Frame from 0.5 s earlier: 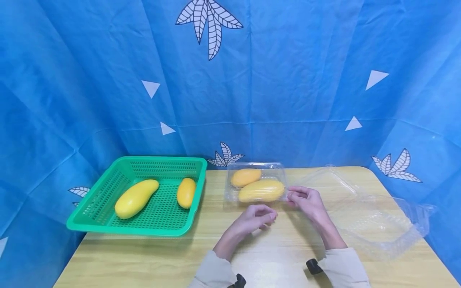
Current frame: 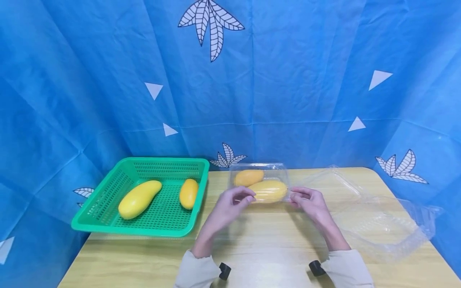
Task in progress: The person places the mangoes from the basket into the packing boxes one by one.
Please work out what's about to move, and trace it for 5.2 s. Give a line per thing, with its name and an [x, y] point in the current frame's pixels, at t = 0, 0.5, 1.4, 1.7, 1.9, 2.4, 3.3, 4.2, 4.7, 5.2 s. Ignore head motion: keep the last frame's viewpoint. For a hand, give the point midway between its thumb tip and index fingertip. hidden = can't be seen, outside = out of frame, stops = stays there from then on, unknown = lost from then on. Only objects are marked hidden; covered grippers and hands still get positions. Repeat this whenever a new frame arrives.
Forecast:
left hand: [251, 198] [224, 183] [227, 190] stops
right hand: [289, 194] [290, 193] [291, 192] [291, 193] [291, 192] [289, 187] [253, 211] [237, 206] [232, 202] [232, 201]

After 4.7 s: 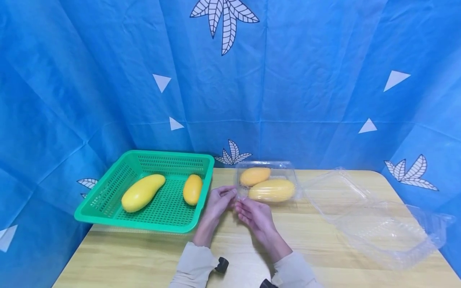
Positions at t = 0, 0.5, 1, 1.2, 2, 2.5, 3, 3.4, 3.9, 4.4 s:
open clear plastic clamshell box: [377, 216] [377, 216] [377, 216] [377, 216] [377, 216] [377, 216] [377, 216] [377, 216] [373, 219] [368, 225]
right hand: [236, 200] [237, 199] [236, 199] [238, 201] [273, 198] [307, 182] [360, 180] [387, 183] [394, 200] [405, 221]

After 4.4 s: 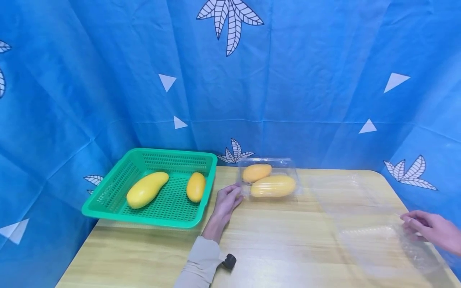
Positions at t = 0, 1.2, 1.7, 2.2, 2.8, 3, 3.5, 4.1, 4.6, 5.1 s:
clear plastic box with two mangoes: [269, 179] [277, 177] [283, 173] [292, 173] [301, 173] [306, 173] [319, 175] [340, 176] [346, 177] [347, 178]
open clear plastic clamshell box: [367, 222] [369, 233] [373, 234] [376, 242] [380, 253] [382, 255] [373, 256] [365, 257] [357, 259] [341, 259]
left hand: [239, 192] [247, 190] [253, 185] [262, 183] [272, 183] [277, 184] [289, 186] [311, 187] [313, 186] [293, 173]
right hand: [403, 220] [419, 240] [426, 245] unknown

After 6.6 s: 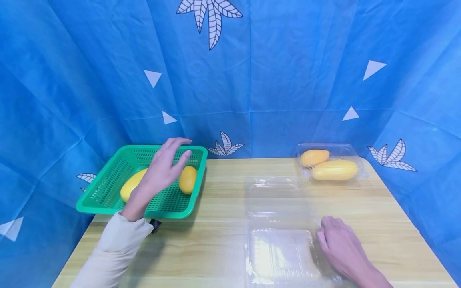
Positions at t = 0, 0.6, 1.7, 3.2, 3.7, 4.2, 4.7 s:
open clear plastic clamshell box: [280, 226] [273, 212] [265, 195] stops
left hand: [187, 148] [162, 149] [138, 157] [146, 179] [142, 180] [142, 180] [141, 172]
right hand: [321, 234] [310, 218] [294, 197] [291, 195] stops

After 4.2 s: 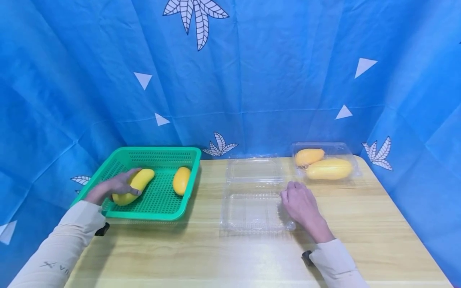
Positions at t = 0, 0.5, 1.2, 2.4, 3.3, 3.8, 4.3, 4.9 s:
large yellow mango: [134, 186] [131, 181] [136, 163] [133, 155] [142, 155] [155, 155] [164, 158] [180, 163]
left hand: [136, 182] [134, 174] [135, 157] [129, 152] [138, 153] [152, 154] [162, 156] [178, 160]

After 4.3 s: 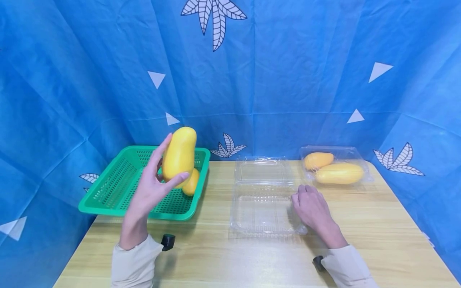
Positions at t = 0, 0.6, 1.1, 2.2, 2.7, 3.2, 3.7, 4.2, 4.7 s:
large yellow mango: [179, 157] [194, 162] [204, 166] [225, 176] [239, 183] [247, 189] [254, 194] [262, 202] [267, 206]
left hand: [175, 155] [191, 160] [202, 165] [224, 177] [237, 185] [245, 190] [251, 197] [257, 203] [262, 207]

